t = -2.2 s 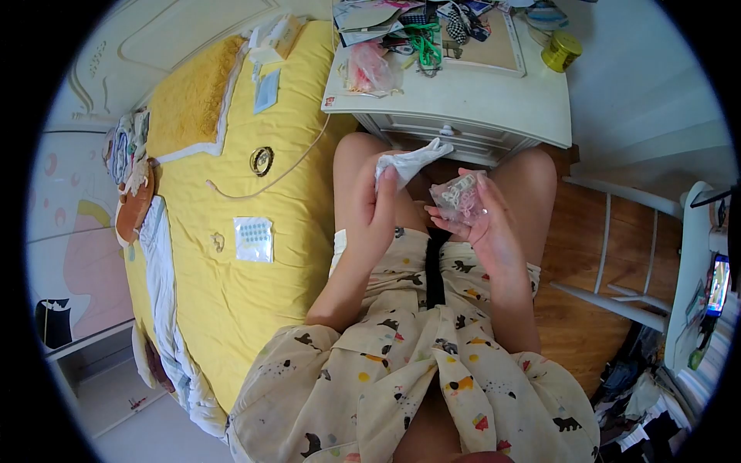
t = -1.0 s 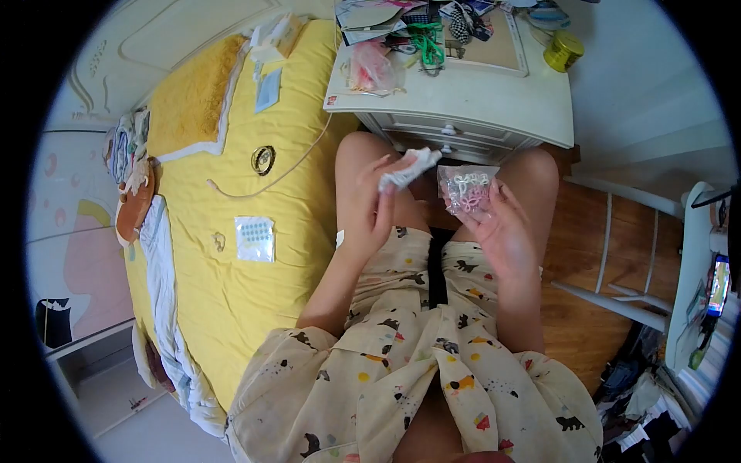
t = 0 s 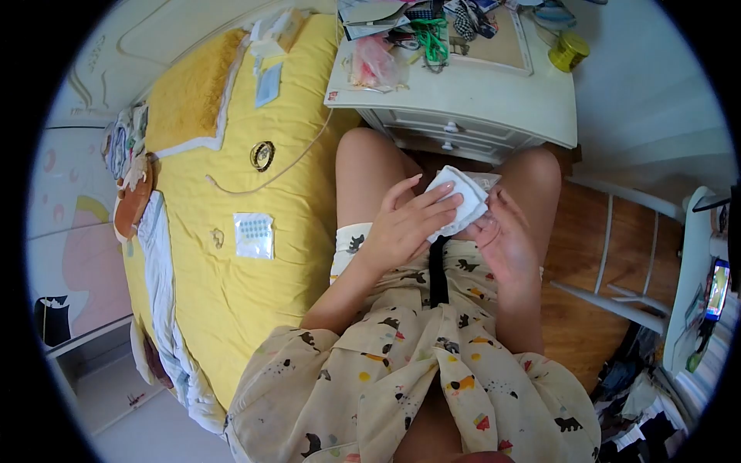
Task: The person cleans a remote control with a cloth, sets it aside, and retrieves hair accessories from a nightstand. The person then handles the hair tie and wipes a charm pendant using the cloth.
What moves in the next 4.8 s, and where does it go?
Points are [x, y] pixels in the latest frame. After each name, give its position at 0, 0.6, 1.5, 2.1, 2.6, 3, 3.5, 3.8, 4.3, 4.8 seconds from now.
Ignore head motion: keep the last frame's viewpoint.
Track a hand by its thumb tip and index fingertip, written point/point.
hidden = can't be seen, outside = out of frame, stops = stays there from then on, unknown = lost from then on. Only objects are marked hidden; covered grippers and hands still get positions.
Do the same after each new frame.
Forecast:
white cloth wipe: [463, 199] [399, 175] [490, 223] [457, 215] [471, 186] [470, 197] [435, 181] [394, 170] [393, 162] [395, 163]
clear bag of pink and white accessories: [489, 185] [490, 187] [464, 188] [489, 194] [484, 209] [494, 206] [544, 194] [635, 238] [695, 328] [706, 343]
left hand: [436, 230]/[450, 213] [382, 190]/[393, 174] [462, 244]/[471, 240] [430, 233]/[441, 226] [439, 213]/[456, 190] [445, 227]/[457, 206] [414, 198]/[429, 175] [376, 186]/[385, 165] [374, 179]/[379, 167] [380, 178]/[382, 165]
right hand: [497, 195]/[489, 192] [515, 186]/[503, 177] [499, 200]/[475, 195] [506, 193]/[481, 175] [504, 191]/[491, 181] [501, 197]/[487, 188] [558, 202]/[547, 185] [655, 252]/[642, 226] [695, 348]/[697, 333] [715, 334]/[711, 335]

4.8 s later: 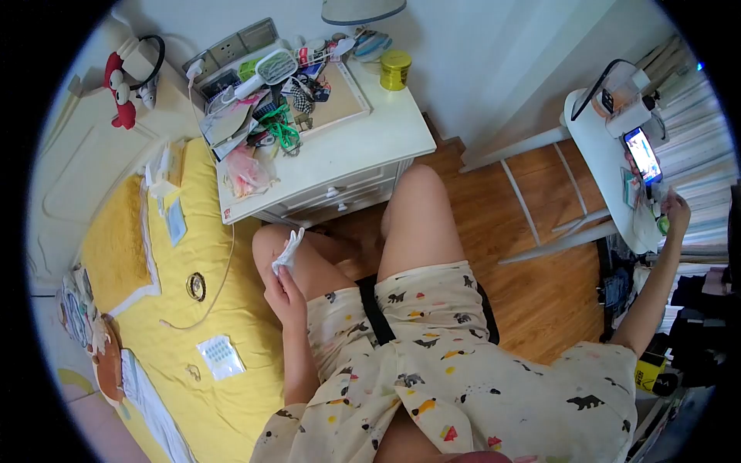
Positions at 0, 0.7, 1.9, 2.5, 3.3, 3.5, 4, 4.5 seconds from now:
white cloth wipe: [288, 250] [294, 249] [300, 238] [298, 231] stops
checkered charm with black braided cord: [301, 97] [301, 97] [301, 97] [303, 87] [320, 118] [318, 128] [312, 153] [303, 141]
left hand: [281, 267]/[280, 256] [285, 267]/[284, 256] [295, 252]/[296, 240] [292, 242]/[295, 232] stops
right hand: [670, 191]/[668, 194] [653, 188]/[662, 196] [310, 98]/[318, 80] [300, 96]/[312, 76] [319, 122]/[330, 99] [316, 132]/[326, 109] [312, 159]/[316, 134] [293, 134]/[305, 120]

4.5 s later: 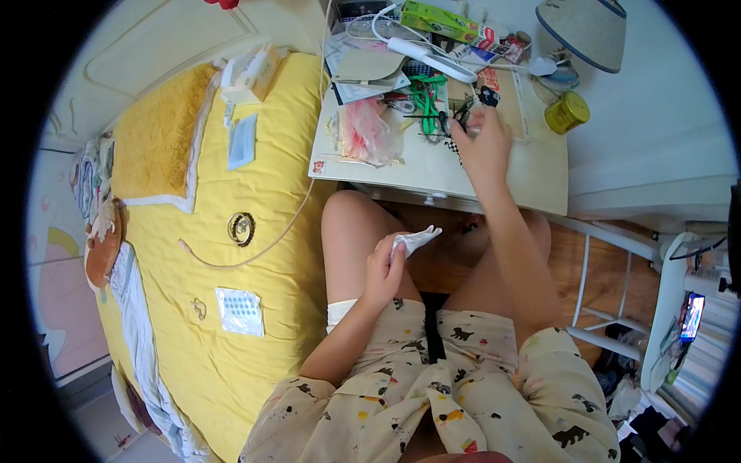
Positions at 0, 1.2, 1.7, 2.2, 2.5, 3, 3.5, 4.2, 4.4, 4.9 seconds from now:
white cloth wipe: [417, 240] [411, 226] [439, 151] [437, 171] stops
checkered charm with black braided cord: [455, 137] [535, 166] [576, 245] [562, 288] [566, 298] [560, 309] [554, 312] [544, 323] [542, 317] [530, 322]
small pendant with green cord: hidden [530, 132] [570, 221] [569, 294] [546, 335] [542, 343] [537, 345] [532, 345] [525, 342] [506, 334]
left hand: [401, 245]/[407, 237] [394, 231]/[402, 224] [443, 169]/[437, 154] [541, 261]/[554, 250] [533, 289]/[548, 281] [531, 301]/[546, 288] [524, 294]/[538, 285] [529, 324]/[540, 300] [520, 314]/[525, 301] [511, 310]/[524, 294]
right hand: [453, 126]/[473, 117] [584, 142]/[574, 140] [631, 215]/[620, 217] [613, 261]/[601, 265] [615, 270]/[601, 271] [613, 283]/[602, 284] [608, 286]/[598, 290] [576, 312]/[566, 318] [571, 309]/[561, 315] [552, 324]/[551, 293]

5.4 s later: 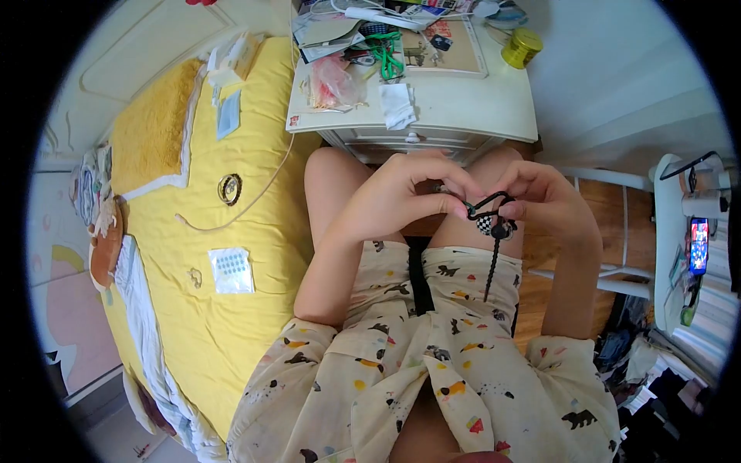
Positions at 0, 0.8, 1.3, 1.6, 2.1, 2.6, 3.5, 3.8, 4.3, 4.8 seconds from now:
checkered charm with black braided cord: [492, 220] [476, 202] [468, 205] [463, 207] [471, 215] [459, 207] [457, 206] [464, 214] [464, 223] [466, 228]
left hand: [460, 211]/[477, 191] [460, 213]/[479, 175] [438, 197]/[457, 165] [441, 204]/[458, 174] [451, 209]/[464, 184] [443, 192]/[449, 184] [438, 189]/[442, 181] [437, 189]/[446, 179] [435, 192]/[447, 184] [429, 189]/[443, 182]
right hand: [504, 213]/[499, 197] [482, 191]/[469, 173] [475, 178]/[461, 185] [469, 184]/[460, 191] [470, 219]/[459, 203] [446, 217]/[447, 211] [456, 197]/[460, 205] [461, 190]/[459, 204] [457, 201]/[450, 203] [458, 200]/[440, 188]

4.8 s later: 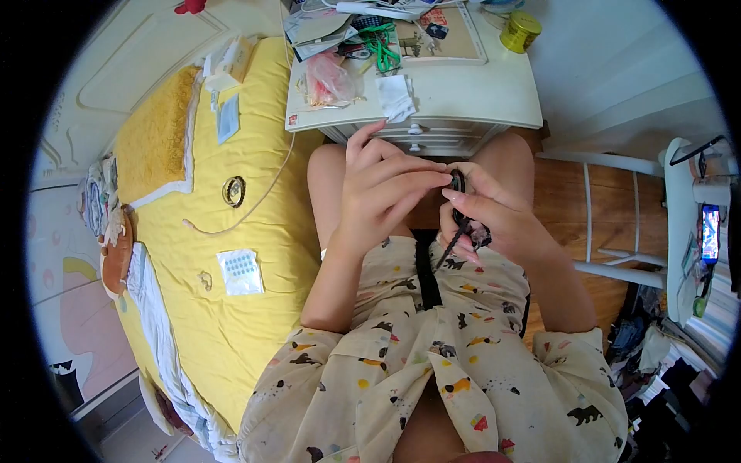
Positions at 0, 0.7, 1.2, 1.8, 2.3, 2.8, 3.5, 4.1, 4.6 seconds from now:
checkered charm with black braided cord: [467, 222] [463, 218] [469, 220] [477, 239] [474, 254] [473, 247] [472, 235] [475, 258] [471, 255]
left hand: [426, 183]/[440, 175] [434, 182]/[435, 173] [443, 191]/[445, 181] [452, 214]/[457, 203] [451, 230]/[473, 214] [447, 225]/[463, 205] [447, 212]/[448, 207] [444, 239]/[447, 231] [449, 233]/[449, 227]
right hand: [456, 194]/[438, 182] [455, 185]/[435, 140] [465, 190]/[436, 147] [475, 217]/[440, 180] [468, 228]/[438, 186] [468, 225]/[436, 180] [466, 208]/[441, 174] [470, 234]/[436, 198] [468, 239]/[445, 194]

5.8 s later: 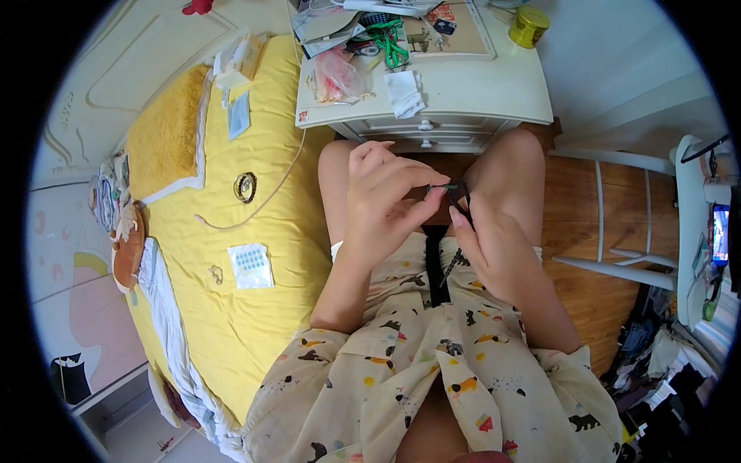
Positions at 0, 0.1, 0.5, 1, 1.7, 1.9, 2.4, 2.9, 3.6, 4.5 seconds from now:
checkered charm with black braided cord: [460, 200] [460, 200] [460, 202] [461, 202] [460, 200] [461, 200] [462, 202] [462, 203] [460, 198] [504, 213]
right hand: [455, 217]/[471, 217] [456, 219]/[473, 218] [454, 221]/[473, 219] [456, 215]/[469, 209] [454, 220]/[471, 215] [455, 221]/[473, 217] [457, 221]/[475, 217] [455, 223]/[473, 218] [455, 217]/[472, 215] [525, 163]/[512, 192]

